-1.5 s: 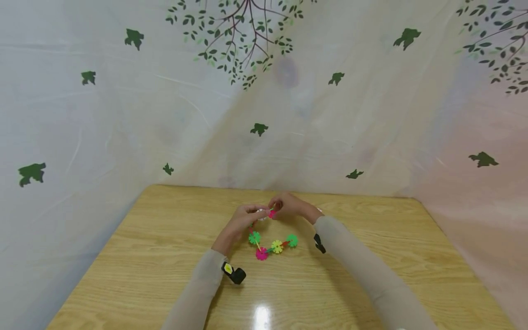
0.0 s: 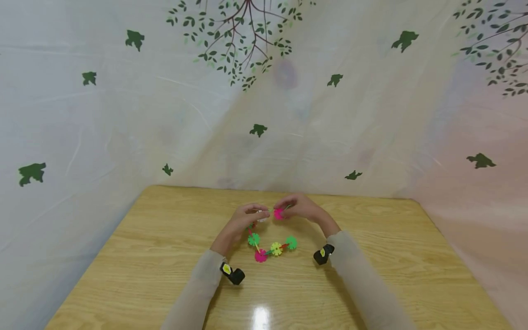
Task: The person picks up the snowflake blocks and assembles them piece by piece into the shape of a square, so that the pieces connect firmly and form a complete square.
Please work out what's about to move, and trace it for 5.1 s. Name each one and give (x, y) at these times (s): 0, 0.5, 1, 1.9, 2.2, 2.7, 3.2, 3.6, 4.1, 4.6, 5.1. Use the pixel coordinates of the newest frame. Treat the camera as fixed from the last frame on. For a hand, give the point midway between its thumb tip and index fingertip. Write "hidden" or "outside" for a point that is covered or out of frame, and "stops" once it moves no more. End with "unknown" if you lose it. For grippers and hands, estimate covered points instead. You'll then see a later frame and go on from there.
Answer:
multicolored snowflake block assembly: (266, 240) (266, 240) (267, 240) (268, 240) (268, 240) (268, 239) (268, 240) (268, 240) (271, 244) (276, 244) (278, 238)
right hand: (278, 211) (280, 204) (279, 204) (280, 206) (279, 206) (279, 205) (280, 204) (280, 205) (280, 205) (278, 203) (293, 196)

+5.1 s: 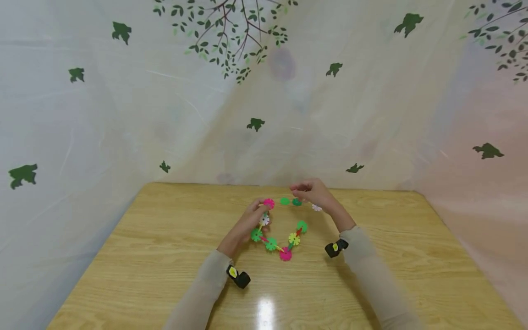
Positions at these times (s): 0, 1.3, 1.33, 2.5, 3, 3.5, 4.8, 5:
dark green snowflake block: (297, 202) (294, 201) (293, 201) (274, 206) stops
right hand: (292, 191) (294, 202) (293, 202) (274, 206) stops

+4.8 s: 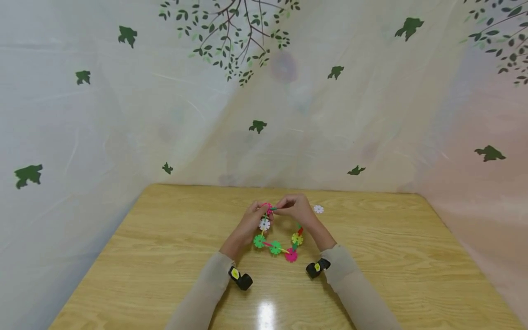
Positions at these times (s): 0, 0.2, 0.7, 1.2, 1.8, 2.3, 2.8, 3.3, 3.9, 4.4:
white snowflake block: (318, 209) (318, 209) (318, 209) (318, 209) (317, 209) (298, 203) (280, 203) stops
right hand: (275, 210) (275, 209) (284, 200) (311, 201) (318, 211) (298, 201) (280, 201) stops

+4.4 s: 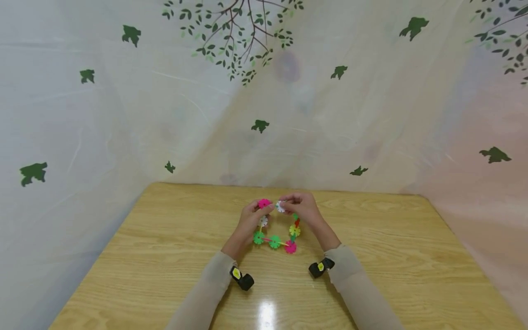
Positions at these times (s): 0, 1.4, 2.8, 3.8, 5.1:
right hand: (281, 202) (281, 199) (290, 206) (290, 203) (289, 211)

